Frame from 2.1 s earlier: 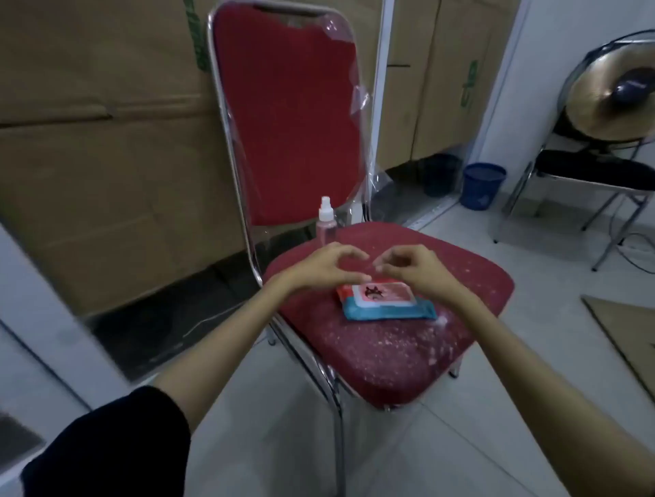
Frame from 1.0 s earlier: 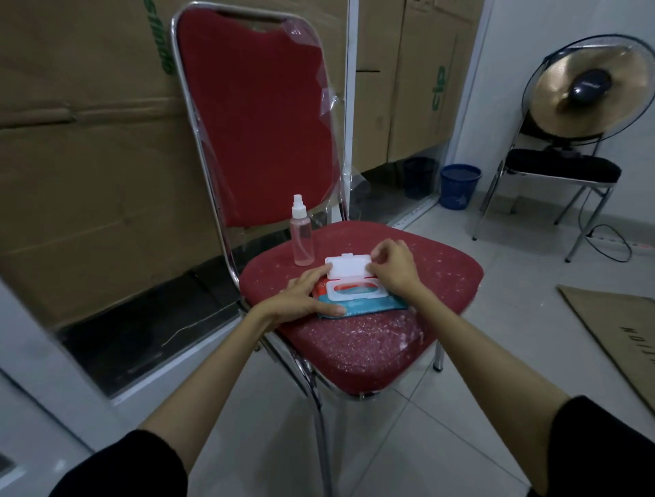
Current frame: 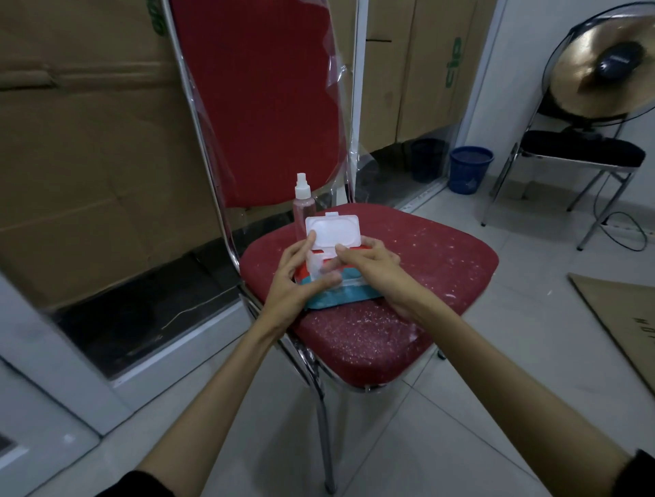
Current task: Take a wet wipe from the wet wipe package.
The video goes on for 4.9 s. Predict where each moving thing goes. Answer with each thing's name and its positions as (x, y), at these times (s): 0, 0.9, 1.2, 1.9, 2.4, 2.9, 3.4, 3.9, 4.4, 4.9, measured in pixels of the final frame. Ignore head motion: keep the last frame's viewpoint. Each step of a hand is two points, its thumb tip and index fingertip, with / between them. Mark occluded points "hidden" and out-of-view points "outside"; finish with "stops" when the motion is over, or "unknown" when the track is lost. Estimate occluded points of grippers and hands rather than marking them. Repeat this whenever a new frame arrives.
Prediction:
white wet wipe: hidden hidden (336, 269) (341, 262) (339, 270) (369, 253) (355, 259) (372, 251) (373, 244) (420, 218)
left hand: (340, 278)/(319, 232) (321, 273)/(317, 242) (321, 270)/(314, 236) (322, 269)/(316, 237) (321, 270)/(317, 241) (326, 273)/(318, 242) stops
right hand: (333, 249)/(326, 272) (330, 273)/(332, 282) (337, 260)/(341, 266) (356, 247)/(357, 252) (339, 271)/(346, 266) (377, 231)/(375, 241) (335, 266)/(351, 253) (389, 231)/(379, 239) (394, 215)/(381, 229) (464, 201)/(450, 204)

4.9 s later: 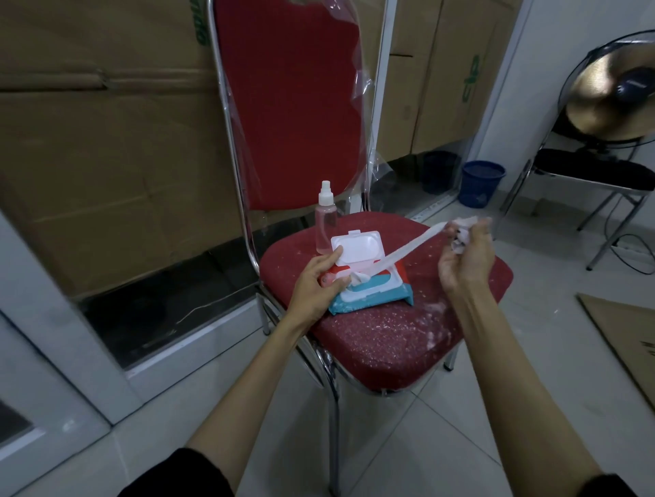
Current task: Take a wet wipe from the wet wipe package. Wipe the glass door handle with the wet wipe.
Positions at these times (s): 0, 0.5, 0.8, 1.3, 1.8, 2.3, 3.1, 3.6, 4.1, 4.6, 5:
red and teal wet wipe package: (368, 284) (363, 286) (358, 288) (354, 290) (369, 289) (370, 295) (352, 33) (352, 33) (352, 33) hidden hidden
white wet wipe: (440, 231) (390, 262) (422, 276) (418, 273) (408, 272) (411, 263) outside hidden hidden hidden hidden
left hand: (348, 279)/(341, 248) (348, 277)/(341, 247) (346, 276)/(340, 248) (313, 264)/(343, 252) (364, 283)/(334, 240) (359, 285)/(362, 286) outside unknown
right hand: (484, 217)/(471, 219) (359, 267)/(374, 265) (355, 280)/(362, 276) (351, 263)/(341, 289) (394, 258)/(397, 251) (422, 237)/(415, 236) outside unknown

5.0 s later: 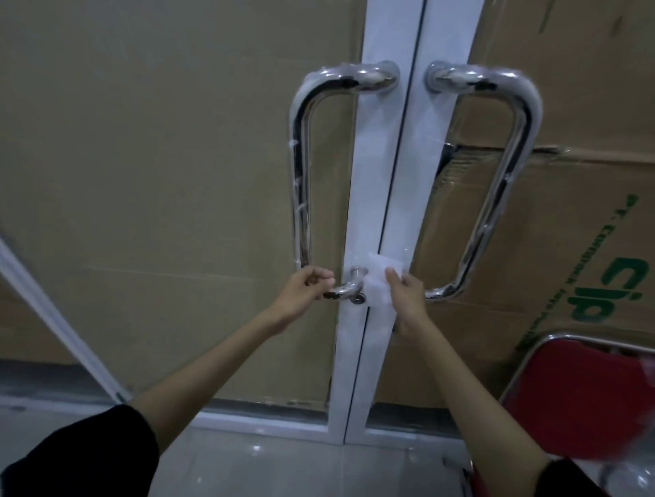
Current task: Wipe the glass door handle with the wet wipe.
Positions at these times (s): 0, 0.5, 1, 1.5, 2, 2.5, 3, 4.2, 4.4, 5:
white wet wipe: (381, 280) (355, 272) (358, 275) (363, 288) (337, 281) (342, 280) (356, 287) (337, 285) (331, 280) (344, 283)
left hand: (331, 281)/(332, 278) (350, 278)/(356, 275) (342, 270)/(350, 261) (342, 276)/(351, 267) (286, 280)/(292, 271) (296, 275)/(314, 277) (294, 277)/(313, 281) (274, 282)/(299, 282) (271, 283)/(295, 282) (277, 287)/(299, 286)
right hand: (390, 271)/(384, 283) (356, 284)/(360, 270) (345, 285)/(339, 274) (367, 274)/(359, 275) (339, 272)/(336, 287) (336, 279)/(330, 292) (354, 291)/(352, 287) (337, 299)/(329, 283) (327, 281)/(322, 287) (331, 290)/(336, 282)

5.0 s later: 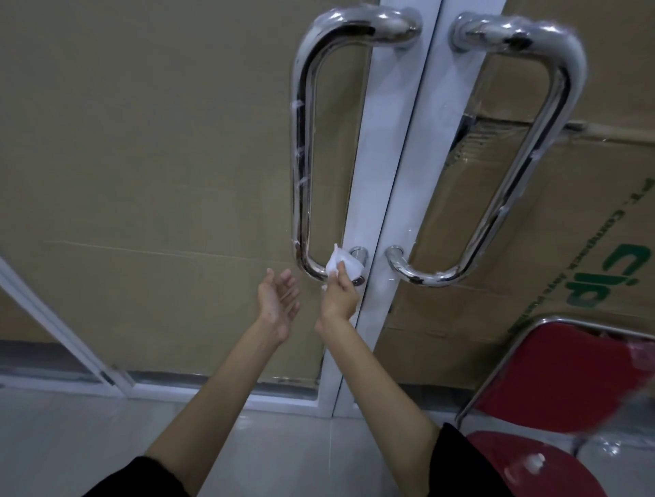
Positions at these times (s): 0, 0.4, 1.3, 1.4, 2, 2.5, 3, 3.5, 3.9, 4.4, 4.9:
white wet wipe: (344, 265) (328, 265) (275, 242) (282, 245) (298, 264) (297, 257) (296, 238) (292, 216) (293, 217) (299, 194) hidden
left hand: (273, 269)/(296, 268) (268, 268)/(281, 265) (275, 234)/(282, 238) (285, 239)/(296, 241) (296, 262)/(296, 251) (290, 239)/(309, 239) (297, 242)/(292, 226) (294, 210)/(309, 212) (290, 213)/(306, 217) (295, 211)/(301, 183) (313, 232)/(308, 232)
right hand: (330, 273)/(335, 264) (334, 280)/(328, 263) (345, 253)/(333, 255) (345, 252)/(334, 255) (344, 255)/(332, 257) (335, 255)/(326, 255) (335, 258)/(325, 257) (330, 257)/(320, 255) (346, 248)/(337, 246) (343, 256)/(334, 254) (360, 252)/(350, 252)

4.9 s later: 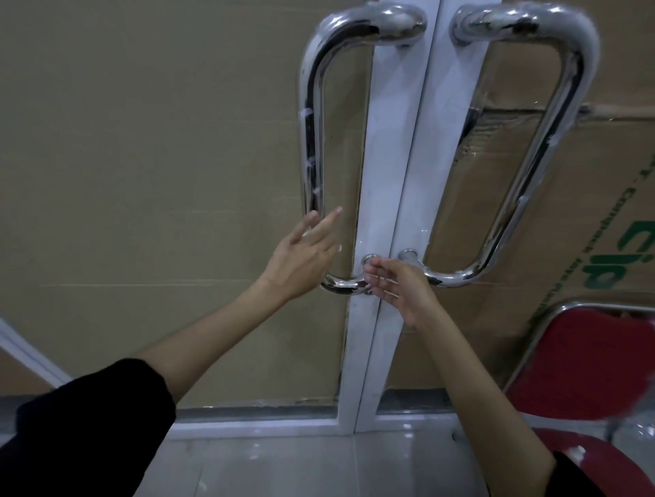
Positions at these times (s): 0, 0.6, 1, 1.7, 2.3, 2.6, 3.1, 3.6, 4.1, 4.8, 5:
white wet wipe: hidden hidden hidden (334, 239) (343, 218) (359, 155) (332, 127) (325, 153) (319, 168) (311, 183) (298, 182)
left hand: (326, 245)/(320, 245) (308, 276)/(329, 272) (323, 269)/(321, 272) (332, 210)/(356, 221) (326, 203)/(326, 205) (283, 193)/(290, 187) (273, 209)/(281, 194) (289, 213)/(294, 195) (273, 212)/(278, 192) (248, 197)/(247, 173) (250, 202)/(250, 180)
right hand: (378, 260)/(368, 261) (405, 260)/(391, 261) (383, 254)/(370, 256) (340, 227)/(332, 231) (342, 209)/(326, 215) (369, 138)/(356, 143) (332, 127)/(301, 122) (328, 140)/(309, 159) (326, 157)/(308, 167) (315, 180)/(298, 163) (308, 182)/(295, 173)

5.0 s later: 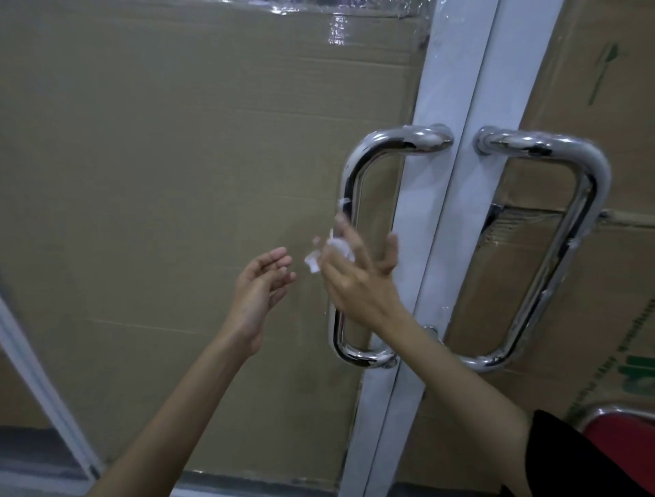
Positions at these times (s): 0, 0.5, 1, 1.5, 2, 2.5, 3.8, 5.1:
white wet wipe: (330, 254) (327, 271) (350, 271) (321, 244) (332, 169) (357, 165) (397, 125) (422, 151)
left hand: (284, 268)/(288, 249) (288, 266)/(291, 244) (315, 264)/(322, 242) (321, 238)/(324, 234) (334, 176)/(337, 172) (362, 185)/(364, 164) (392, 118)/(403, 123) (417, 166)/(423, 129)
right hand: (338, 255)/(327, 246) (344, 270)/(325, 258) (357, 256)/(346, 250) (345, 231)/(316, 219) (423, 197)/(382, 196) (437, 196)/(397, 199) (456, 158)/(454, 141) (475, 189)/(442, 184)

